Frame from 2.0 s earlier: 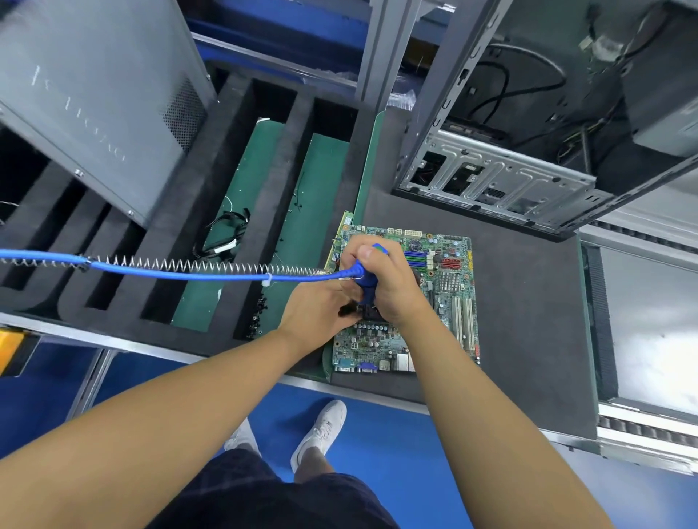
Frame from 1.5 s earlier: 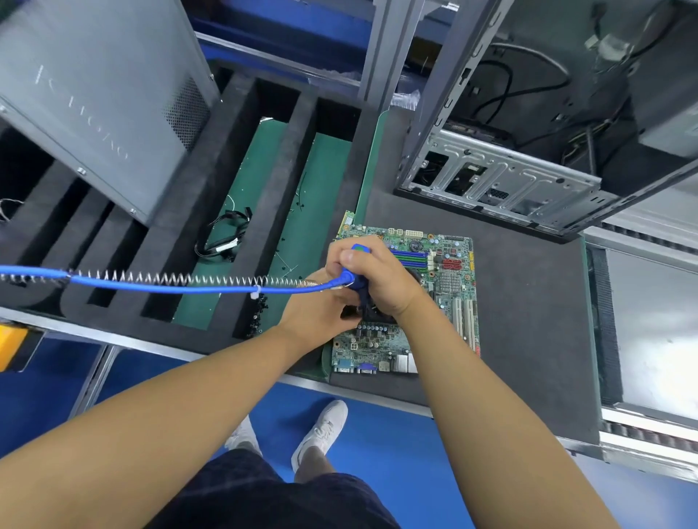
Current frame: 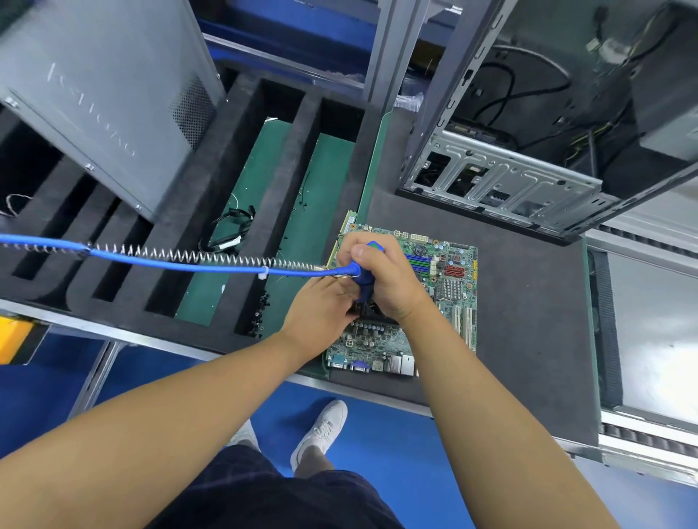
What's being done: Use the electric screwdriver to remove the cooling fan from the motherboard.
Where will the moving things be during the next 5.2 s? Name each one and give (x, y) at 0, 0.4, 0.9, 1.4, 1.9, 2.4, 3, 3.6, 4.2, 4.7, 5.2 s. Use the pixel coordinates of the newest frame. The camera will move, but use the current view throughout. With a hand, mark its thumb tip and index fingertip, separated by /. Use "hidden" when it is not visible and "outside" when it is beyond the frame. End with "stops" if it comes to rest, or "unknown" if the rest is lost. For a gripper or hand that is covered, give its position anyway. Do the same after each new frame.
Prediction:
left hand: (349, 324)/(344, 313) (343, 320)/(341, 315) (352, 317)/(351, 306) (347, 324)/(343, 311) (350, 315)/(342, 308) (353, 312)/(349, 303) (351, 310)/(350, 303) (354, 309)/(355, 304) (355, 312)/(348, 311) (353, 333)/(343, 307) (362, 330)/(354, 288)
right hand: (345, 251)/(349, 271) (342, 247)/(345, 272) (348, 256)/(353, 273) (339, 255)/(345, 274) (343, 242)/(344, 264) (342, 239)/(343, 261) (340, 244)/(341, 265) (358, 222)/(357, 250) (360, 228)/(354, 254) (361, 227)/(354, 253) (372, 230)/(363, 257)

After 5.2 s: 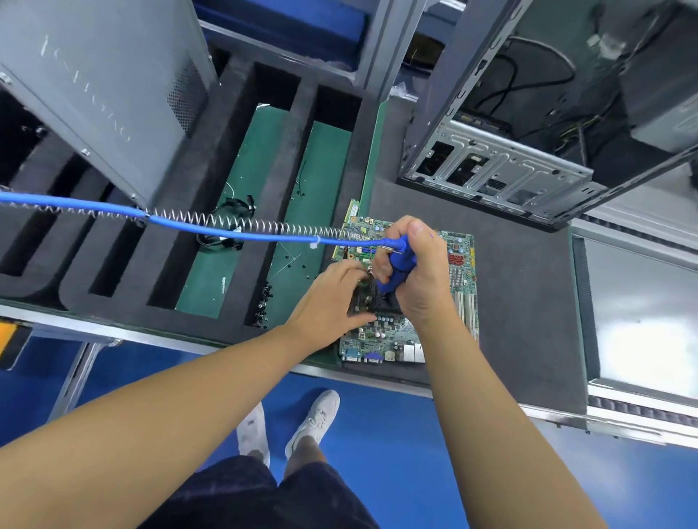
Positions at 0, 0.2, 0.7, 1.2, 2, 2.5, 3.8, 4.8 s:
blue electric screwdriver: (400, 263) (419, 262) (407, 238) (385, 285) (378, 281) (380, 285) (388, 253) (394, 258)
left hand: (374, 317)/(363, 277) (388, 326)/(370, 257) (399, 318)/(386, 251) (390, 316)/(380, 251) (380, 323)/(365, 255) (380, 323)/(366, 254) (366, 301)/(353, 297) (360, 298)/(352, 294)
right hand: (401, 217)/(388, 245) (416, 215)/(407, 244) (373, 242)/(395, 247) (374, 322)/(371, 240) (378, 308)/(389, 260) (377, 313)/(389, 262) (383, 211)/(374, 236) (396, 220)/(385, 242)

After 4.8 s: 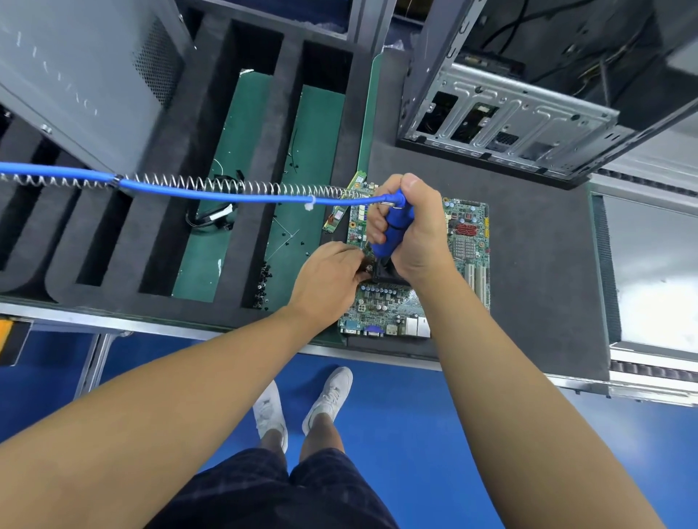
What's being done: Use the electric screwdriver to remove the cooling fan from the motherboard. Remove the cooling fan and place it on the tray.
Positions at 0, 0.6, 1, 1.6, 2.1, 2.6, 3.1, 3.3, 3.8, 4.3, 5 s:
blue electric screwdriver: (395, 224) (385, 235) (390, 225) (399, 210) (184, 209) outside outside outside outside outside outside
left hand: (362, 272)/(353, 269) (359, 276)/(354, 271) (357, 266)/(354, 266) (357, 273)/(360, 253) (252, 179)/(266, 212) (103, 177)/(117, 192) outside outside outside outside outside
right hand: (394, 179)/(383, 206) (378, 195)/(371, 222) (376, 190)/(371, 215) (369, 171)/(367, 205) (247, 225)/(226, 203) (124, 214)/(61, 199) outside outside outside outside outside

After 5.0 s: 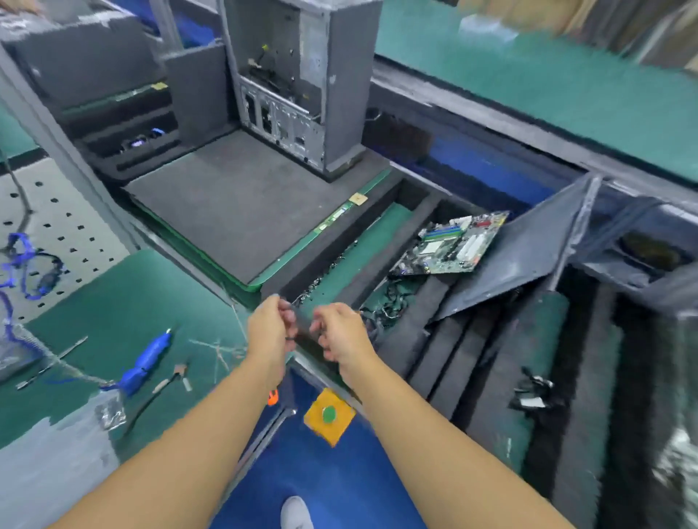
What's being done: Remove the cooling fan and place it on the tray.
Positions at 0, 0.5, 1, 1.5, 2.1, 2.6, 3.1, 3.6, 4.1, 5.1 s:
black cooling fan with heatsink: outside outside outside outside outside (616, 404) (635, 374) (619, 365) (556, 349) (545, 371)
black cable bundle: (536, 393) (536, 393) (536, 393) (536, 393) (536, 393) (545, 392) (554, 392) (530, 409) (517, 423) hidden
left hand: (280, 303)/(287, 307) (605, 374)/(612, 381) outside/(678, 503) outside (682, 401)/(686, 435) (654, 433)/(617, 398) (578, 402)/(579, 368) (540, 396)/(544, 371) (507, 420)/(502, 397) (542, 396)/(535, 393)
right hand: (318, 316)/(314, 317) (623, 396)/(609, 400) outside outside outside (630, 393)/(641, 401) (653, 359)/(664, 374) (630, 348)/(650, 355) (550, 344)/(587, 351) (567, 389)/(559, 386)

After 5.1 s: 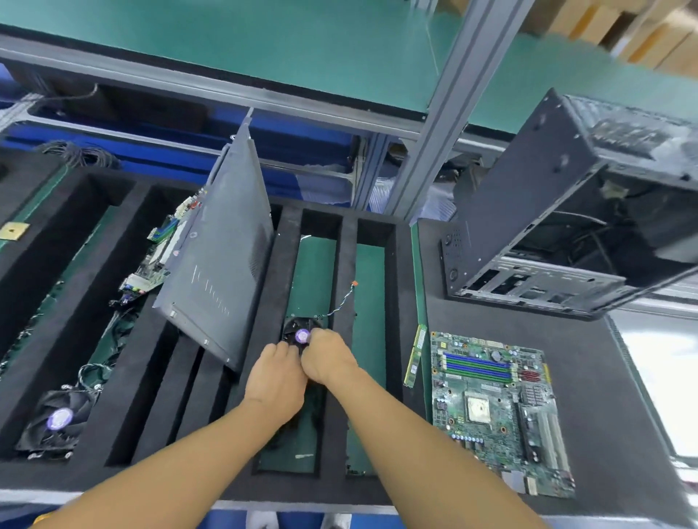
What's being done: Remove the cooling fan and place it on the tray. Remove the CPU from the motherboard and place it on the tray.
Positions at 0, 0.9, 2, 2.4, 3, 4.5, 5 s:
left hand: (293, 370)/(295, 366) (389, 373)/(398, 371) (481, 423)/(481, 394) (481, 420)/(478, 393) stops
right hand: (312, 351)/(312, 348) (426, 383)/(423, 371) (499, 431)/(491, 397) (497, 423)/(494, 405) (505, 388)/(518, 415) (500, 377)/(500, 398) (501, 382)/(498, 398)

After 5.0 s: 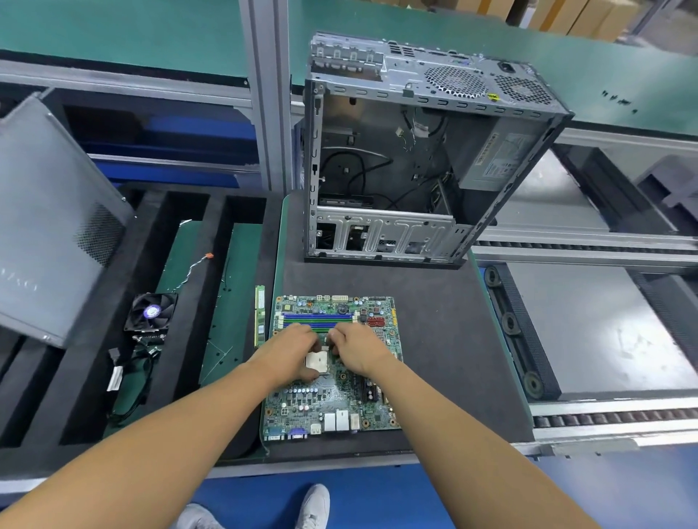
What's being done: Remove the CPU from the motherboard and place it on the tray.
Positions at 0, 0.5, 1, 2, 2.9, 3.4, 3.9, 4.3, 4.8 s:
square CPU chip: (317, 361) (315, 359) (285, 328) (264, 264) (265, 268) (265, 268) (265, 268) hidden hidden
green motherboard: (334, 364) (334, 364) (334, 364) (334, 364) (334, 364) (336, 366) (317, 344) (224, 297) (108, 182)
left hand: (320, 371)/(320, 345) (316, 372)/(317, 347) (281, 325)/(291, 332) (240, 277)/(247, 281) (263, 292)/(264, 301) (272, 326)/(270, 330) (245, 320)/(246, 312) (145, 257)/(147, 265) (36, 89)/(41, 115)
right hand: (334, 329)/(337, 346) (332, 332)/(336, 349) (295, 339)/(284, 315) (253, 267)/(267, 260) (322, 285)/(320, 284) (407, 349)/(402, 348) (386, 322)/(387, 320) (302, 276)/(300, 274) (193, 212)/(192, 208)

